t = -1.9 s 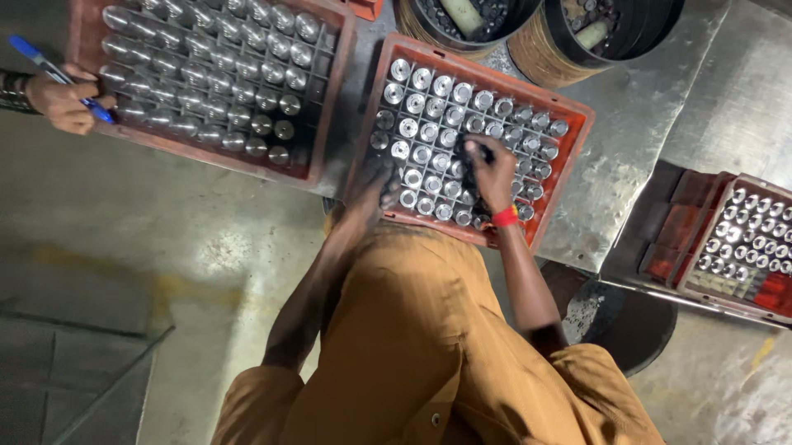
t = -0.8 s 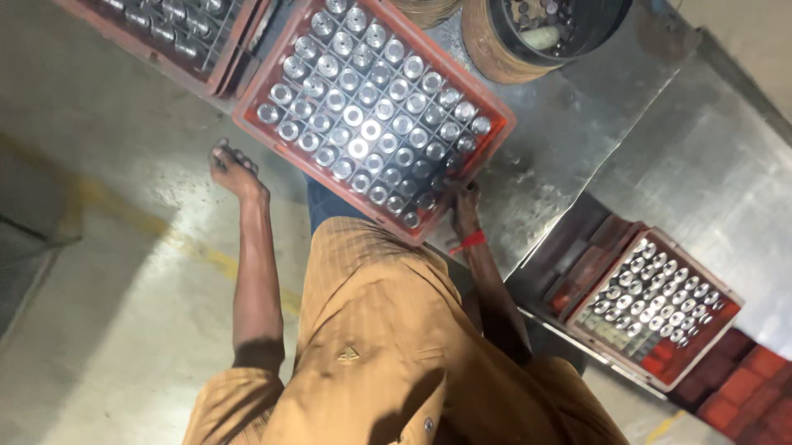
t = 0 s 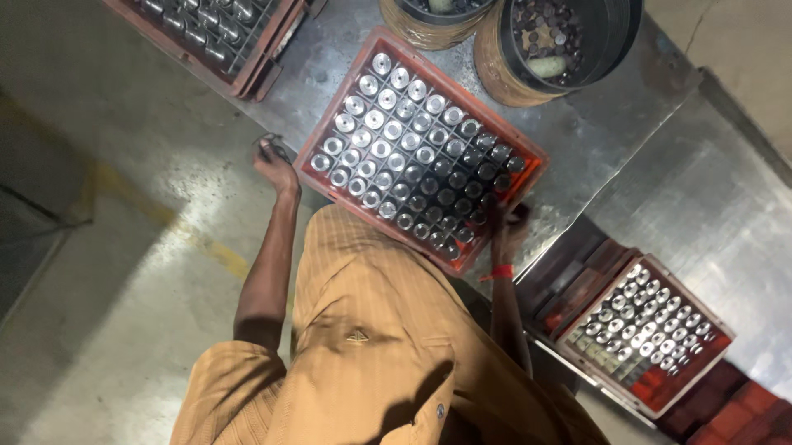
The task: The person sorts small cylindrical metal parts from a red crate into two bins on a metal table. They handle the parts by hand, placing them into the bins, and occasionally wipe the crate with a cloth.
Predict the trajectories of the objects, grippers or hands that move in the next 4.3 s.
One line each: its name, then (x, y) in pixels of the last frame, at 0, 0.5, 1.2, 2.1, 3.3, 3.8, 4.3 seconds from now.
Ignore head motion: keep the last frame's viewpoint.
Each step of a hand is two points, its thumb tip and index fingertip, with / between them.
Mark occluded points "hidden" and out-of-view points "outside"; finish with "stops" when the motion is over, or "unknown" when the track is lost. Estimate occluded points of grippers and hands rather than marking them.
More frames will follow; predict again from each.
handful of small dark discs: (277, 148) (385, 149) (345, 133) (328, 79) (363, 123) (370, 141) (339, 140)
left hand: (254, 126)/(267, 126) (395, 140)/(394, 126) (349, 113)/(359, 118) (338, 48)/(349, 60) (370, 103)/(376, 105) (378, 131)/(388, 127) (343, 113)/(351, 108)
right hand: (508, 201)/(512, 199) (399, 165)/(406, 144) (419, 115)/(425, 112) (411, 96)/(419, 91) (437, 95)/(438, 86) (384, 138)/(387, 125) (384, 142)/(390, 132)

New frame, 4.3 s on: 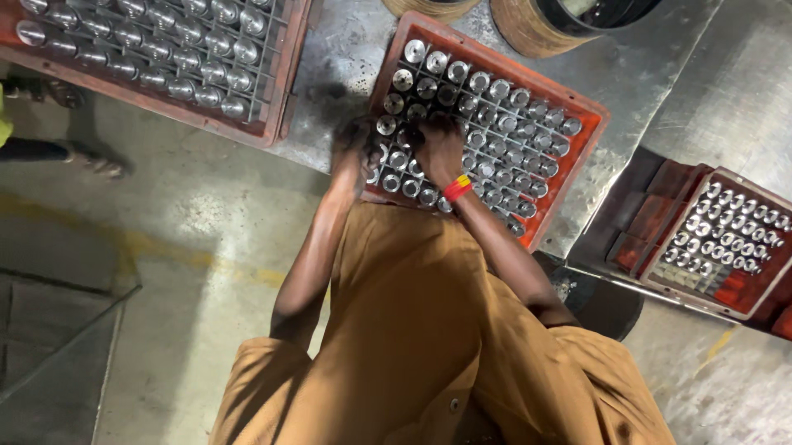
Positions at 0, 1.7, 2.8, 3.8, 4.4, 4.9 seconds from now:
handful of small dark discs: (370, 151) (333, 121) (374, 137) (398, 188) (343, 144) (362, 142)
left hand: (366, 123)/(371, 114) (345, 121)/(348, 118) (382, 122)/(386, 115) (392, 159)/(407, 163) (344, 111)/(364, 119) (364, 113)/(381, 115)

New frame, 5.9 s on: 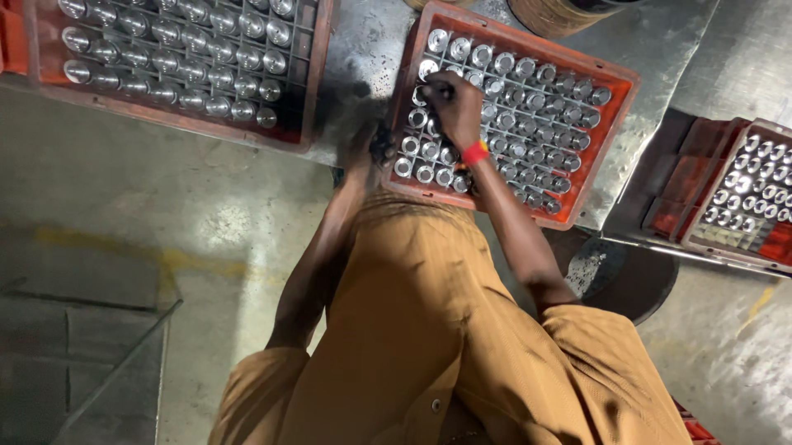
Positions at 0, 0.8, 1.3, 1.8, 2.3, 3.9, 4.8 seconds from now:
handful of small dark discs: (381, 143) (380, 138) (411, 127) (399, 138) (396, 126) (395, 133) hidden
left hand: (377, 115)/(386, 122) (377, 110)/(385, 112) (412, 108)/(415, 101) (394, 105)/(405, 110) (393, 94)/(406, 99) (387, 108)/(398, 109) (402, 86)/(380, 94)
right hand: (424, 91)/(428, 83) (430, 73)/(428, 63) (416, 118)/(417, 105) (450, 71)/(453, 65) (436, 81)/(438, 70) (468, 33)/(472, 31) unknown

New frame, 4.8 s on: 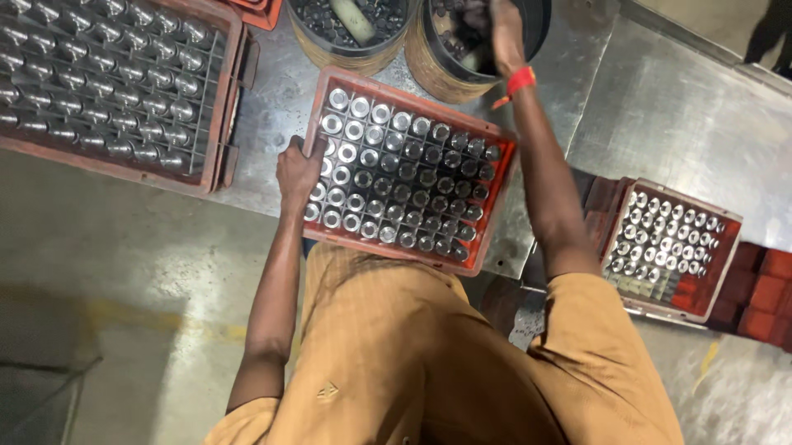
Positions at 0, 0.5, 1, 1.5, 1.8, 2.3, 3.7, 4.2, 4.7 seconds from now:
pale green cylindrical tool: (474, 59) (472, 63) (504, 129) (480, 238) (471, 249) (482, 244) (508, 202) (509, 175) (498, 156)
left hand: (324, 136)/(306, 143) (322, 142)/(304, 149) (313, 131)/(298, 140) (306, 159)/(278, 143) (280, 164)/(270, 158) (278, 163)/(268, 160) (278, 164)/(274, 167) stops

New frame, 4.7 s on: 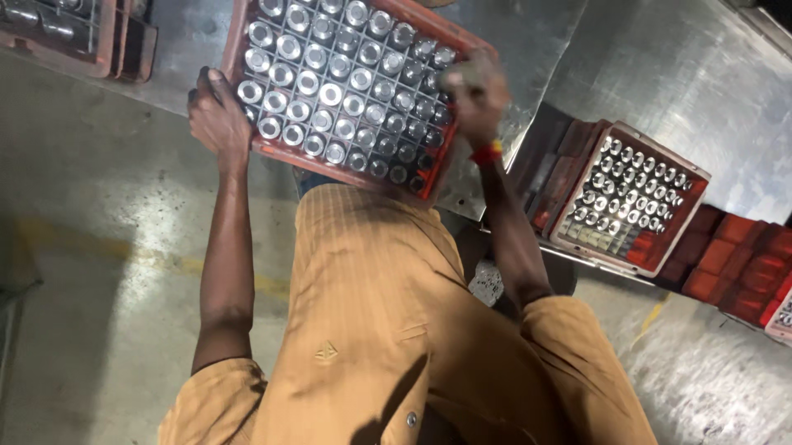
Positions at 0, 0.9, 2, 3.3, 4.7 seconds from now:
pale green cylindrical tool: (468, 77) (492, 48) (440, 47) (458, 45) (425, 132)
left hand: (215, 72)/(207, 73) (216, 71)/(206, 69) (221, 76)/(212, 74) (218, 74)/(210, 74) (242, 76)/(220, 62)
right hand: (460, 79)/(482, 53) (483, 51)/(511, 23) (444, 41)/(466, 10) (441, 50)/(466, 18) (410, 140)/(431, 123)

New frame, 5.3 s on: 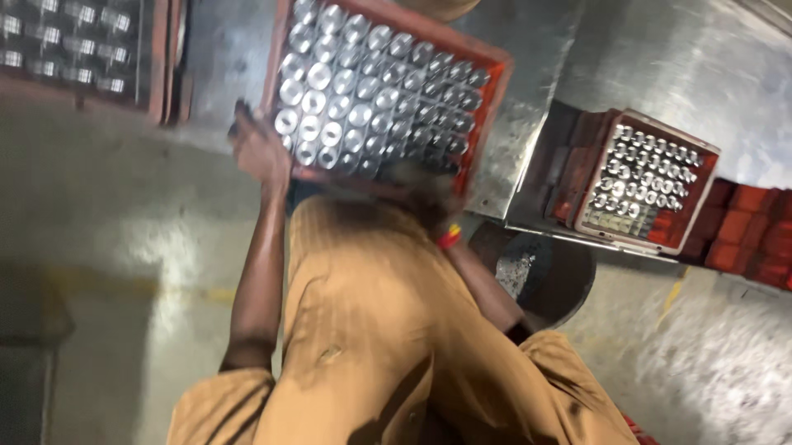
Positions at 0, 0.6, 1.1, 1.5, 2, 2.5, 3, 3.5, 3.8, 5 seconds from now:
pale green cylindrical tool: (418, 183) (415, 184) (434, 145) (414, 139) (413, 151) (419, 146) (431, 132) (431, 122) (435, 118) (438, 114)
left hand: (258, 107)/(238, 99) (246, 110)/(221, 105) (229, 110)/(208, 113) (222, 112)/(207, 119) (224, 132)/(212, 137) (230, 130)/(209, 130) (353, 155)/(335, 120) (357, 140)/(321, 101) (387, 193)/(385, 152) (316, 114)/(294, 64)
right hand: (406, 184)/(411, 173) (398, 192)/(402, 180) (435, 140)/(455, 116) (406, 136)/(420, 108) (409, 150)/(422, 126) (416, 146)/(430, 123) (430, 125)/(450, 101) (430, 110)/(447, 85) (436, 102)/(454, 77) (438, 105)/(459, 82)

